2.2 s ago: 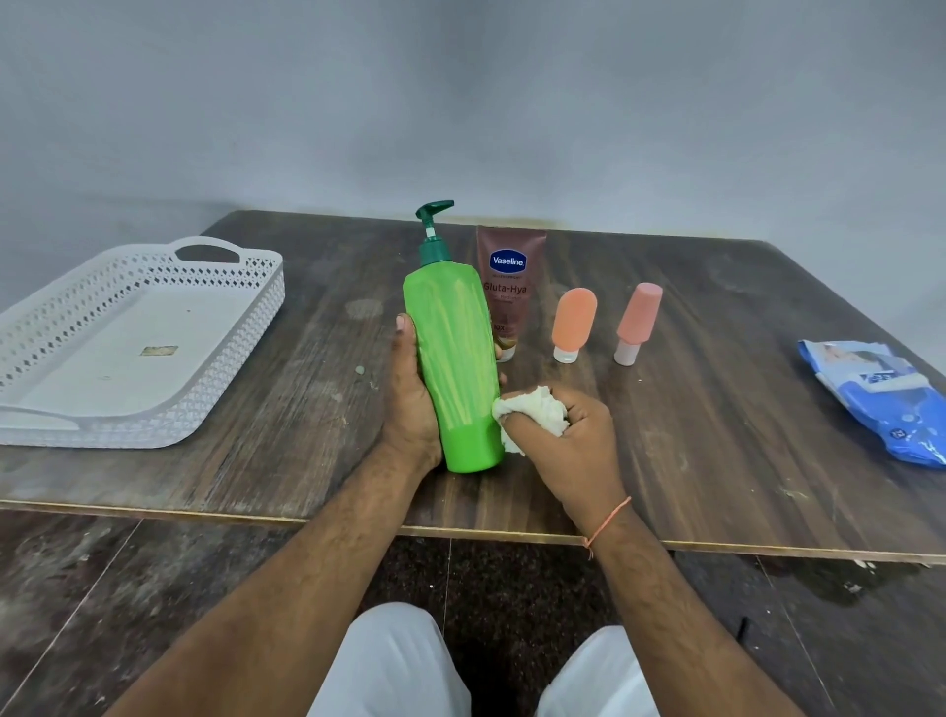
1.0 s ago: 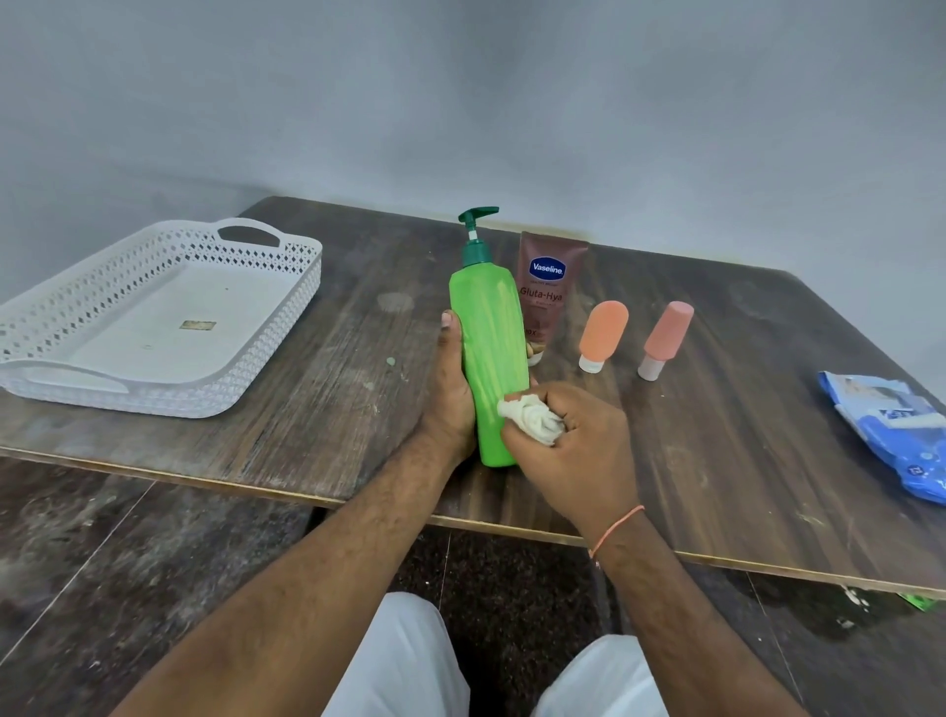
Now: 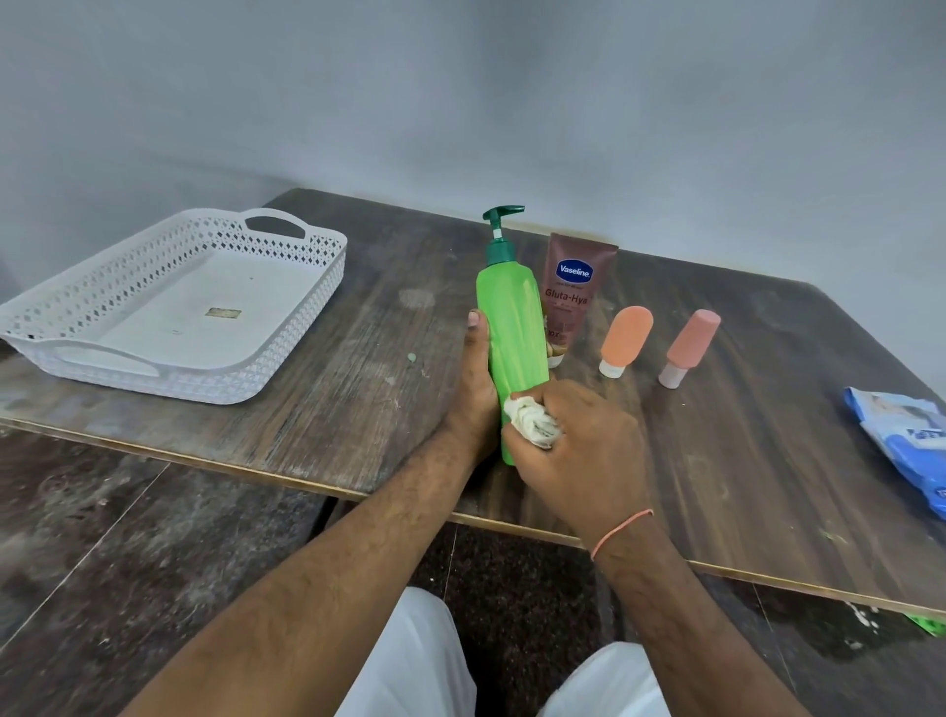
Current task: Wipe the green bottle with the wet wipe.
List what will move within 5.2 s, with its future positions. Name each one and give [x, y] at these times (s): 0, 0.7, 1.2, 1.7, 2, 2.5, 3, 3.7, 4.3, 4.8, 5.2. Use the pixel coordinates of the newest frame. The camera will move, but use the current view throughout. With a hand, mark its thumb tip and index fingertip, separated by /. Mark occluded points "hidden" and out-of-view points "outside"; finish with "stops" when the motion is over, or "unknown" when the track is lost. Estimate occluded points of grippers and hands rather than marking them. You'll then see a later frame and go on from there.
crumpled white wet wipe: [532, 421] [532, 417] [534, 410] [558, 406] [565, 400] [571, 395] [582, 396] [593, 386] [593, 379] [576, 381] [571, 379]
right hand: [513, 414]/[525, 408] [515, 410]/[530, 409] [515, 403]/[529, 408] [536, 397]/[563, 418] [546, 394]/[567, 412] [550, 389]/[555, 395] [561, 392]/[563, 389] [569, 380]/[569, 376] [572, 374]/[570, 367] [552, 378]/[559, 379] [551, 374]/[561, 384]

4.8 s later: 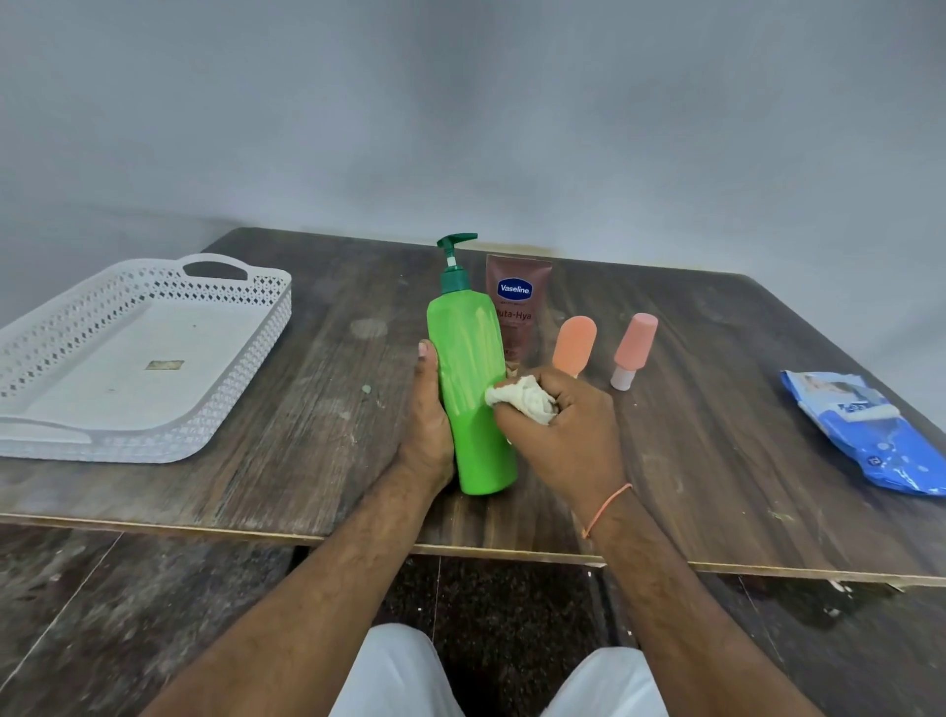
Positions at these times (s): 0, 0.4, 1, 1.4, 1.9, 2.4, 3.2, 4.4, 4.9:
crumpled white wet wipe: [523, 398] [518, 397] [502, 411] [475, 420] [480, 412] [487, 395] [494, 394] [531, 379] [544, 371]
left hand: [422, 348]/[501, 347] [426, 344]/[503, 349] [430, 352]/[507, 367] [437, 350]/[501, 376] [436, 346]/[500, 370] [436, 346]/[503, 364] [430, 352]/[504, 364] [432, 349]/[499, 353] [440, 347]/[508, 359]
right hand: [500, 398]/[508, 398] [498, 394]/[510, 403] [481, 406]/[499, 414] [459, 417]/[460, 404] [461, 406]/[473, 404] [466, 391]/[479, 391] [474, 389]/[481, 391] [509, 376]/[512, 370] [527, 371]/[525, 360]

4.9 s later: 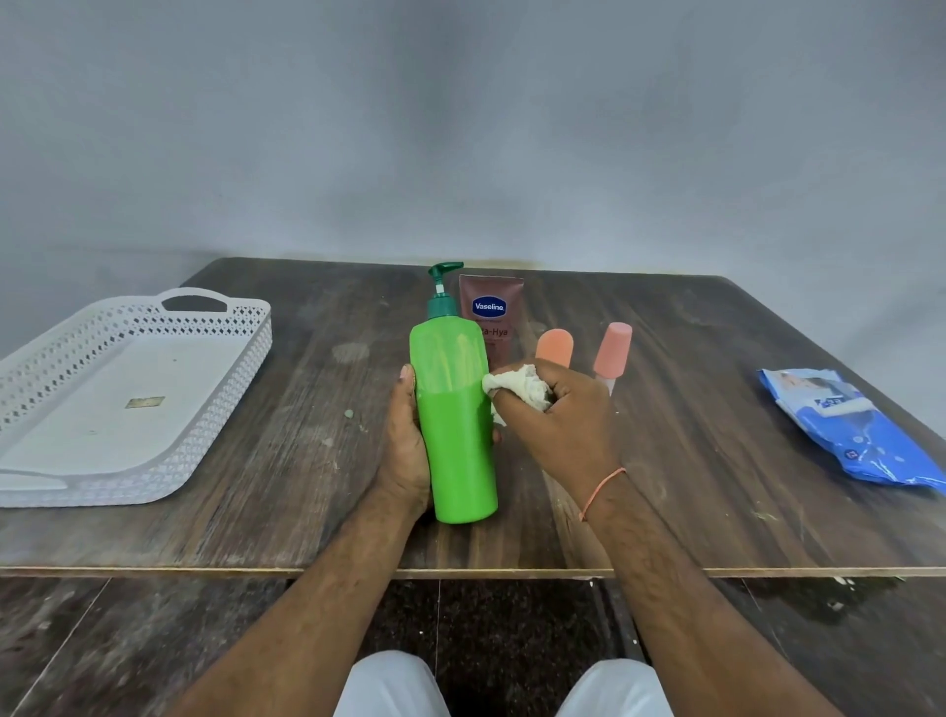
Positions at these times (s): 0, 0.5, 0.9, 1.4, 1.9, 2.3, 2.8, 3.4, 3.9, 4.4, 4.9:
crumpled white wet wipe: [519, 387] [513, 369] [519, 357] [499, 349] [489, 338] [469, 348] [453, 340] [460, 363] [471, 394] [471, 415] [498, 378]
right hand: [502, 389]/[500, 377] [497, 372]/[493, 367] [499, 361]/[497, 354] [479, 349]/[482, 343] [469, 339]/[473, 336] [453, 353]/[454, 347] [437, 347]/[434, 335] [442, 370]/[437, 354] [454, 394]/[447, 381] [455, 409]/[453, 396] [481, 378]/[483, 372]

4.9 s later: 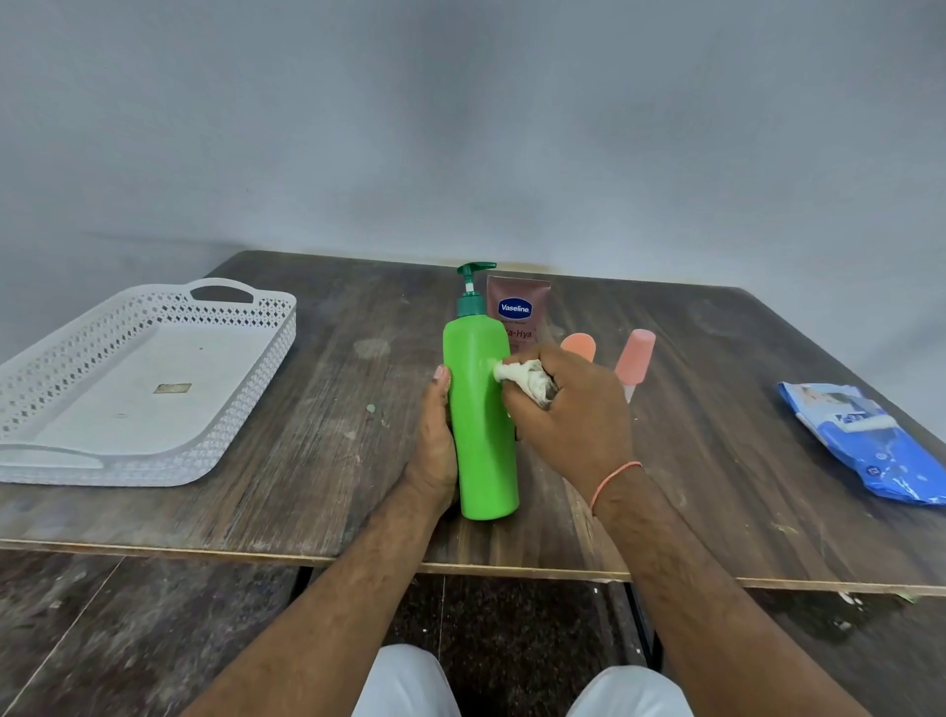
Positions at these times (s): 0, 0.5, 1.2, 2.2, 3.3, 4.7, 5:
crumpled white wet wipe: [526, 378] [527, 373] [500, 396] [462, 371] [525, 530] [495, 328] [462, 388]
left hand: [445, 370]/[504, 369] [443, 369]/[503, 367] [450, 368]/[510, 373] [426, 372]/[500, 365] [445, 365]/[516, 377] [450, 363]/[524, 398] [448, 381]/[503, 382]
right hand: [510, 378]/[511, 373] [506, 373]/[508, 371] [485, 394]/[482, 382] [457, 372]/[450, 360] [512, 515]/[503, 497] [485, 335]/[478, 322] [453, 387]/[447, 386]

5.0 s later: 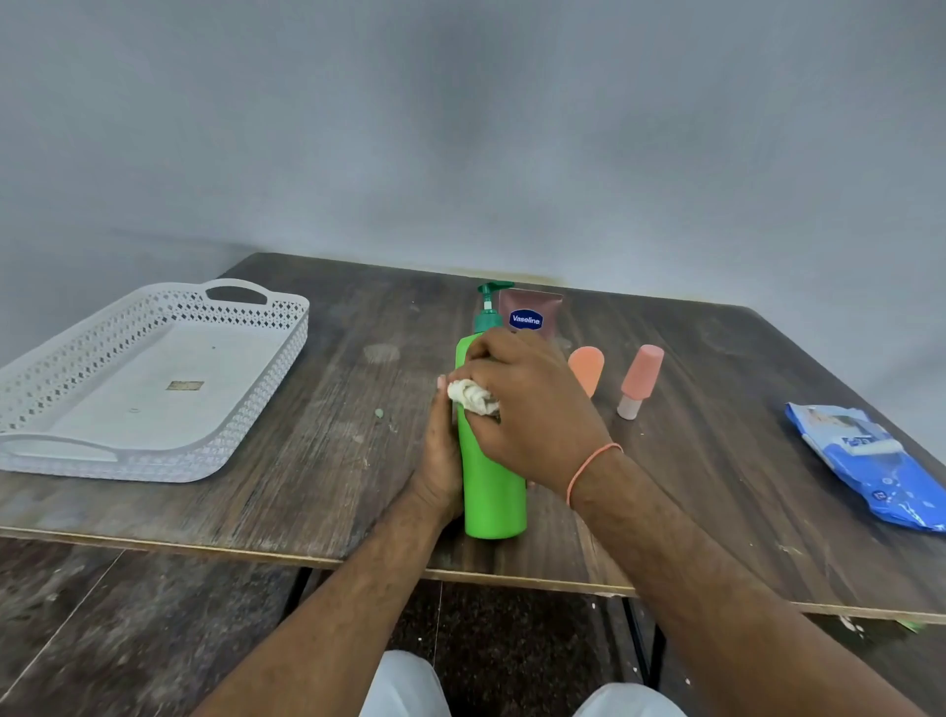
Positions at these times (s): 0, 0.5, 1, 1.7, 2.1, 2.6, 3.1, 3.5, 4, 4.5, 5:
green pump bottle: [489, 426] [487, 412] [494, 405] [461, 413] [461, 412] [464, 408] [470, 407] stops
crumpled white wet wipe: [473, 396] [490, 530] [550, 509] [562, 463] [552, 482] [554, 474] [549, 499] [544, 510] [520, 529] [529, 501] [520, 509]
left hand: [458, 389]/[514, 392] [452, 387]/[522, 397] [483, 383]/[510, 392] [422, 376]/[494, 375] [426, 377]/[491, 376] [422, 374]/[497, 378] [424, 377]/[495, 384] [429, 377]/[489, 386] [445, 379]/[480, 389] [438, 379]/[479, 390] [447, 383]/[487, 394]
right hand: [465, 395]/[459, 393] [481, 518]/[471, 501] [526, 508]/[520, 487] [540, 467]/[539, 453] [531, 487]/[528, 479] [533, 481]/[527, 471] [527, 499]/[528, 503] [525, 501]/[529, 496] [502, 517]/[507, 505] [513, 492]/[517, 486] [503, 496]/[502, 486]

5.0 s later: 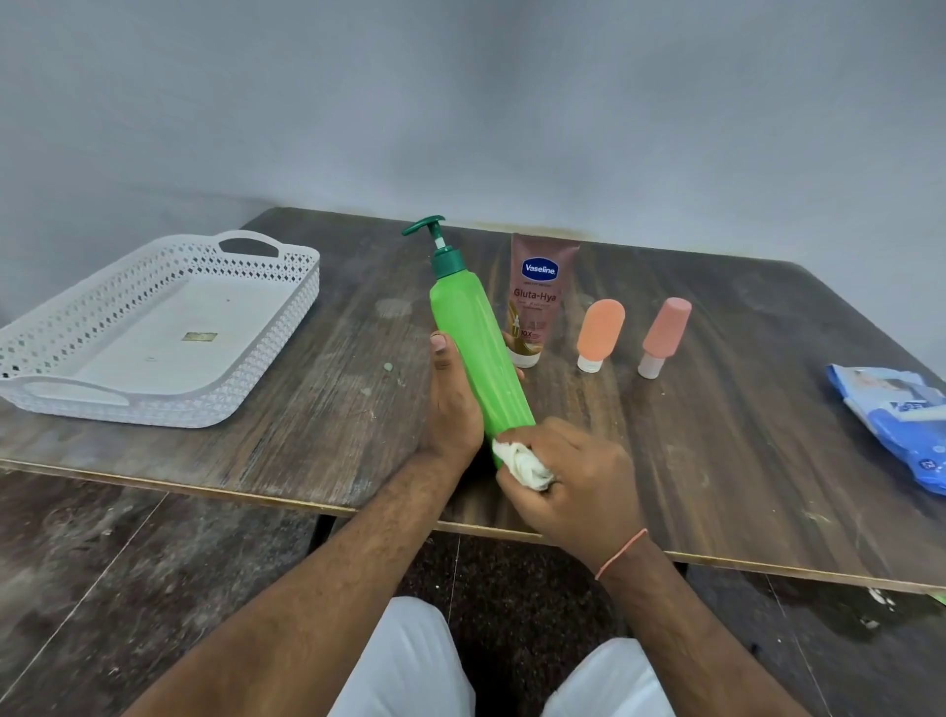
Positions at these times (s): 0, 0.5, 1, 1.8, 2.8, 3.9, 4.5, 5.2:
crumpled white wet wipe: [523, 464] [529, 468] [539, 443] [554, 435] [562, 421] [564, 416] [560, 411] [494, 446]
left hand: [448, 332]/[496, 348] [451, 334]/[498, 344] [433, 335]/[512, 338] [436, 332]/[520, 337] [445, 332]/[513, 338] [447, 335]/[519, 340] [445, 334]/[520, 344] [450, 332]/[519, 352]
right hand: [506, 451]/[506, 441] [511, 456]/[514, 447] [527, 438]/[522, 427] [539, 436]/[528, 423] [541, 419]/[537, 409] [542, 416]/[536, 405] [540, 413]/[538, 411] [477, 436]/[486, 424]

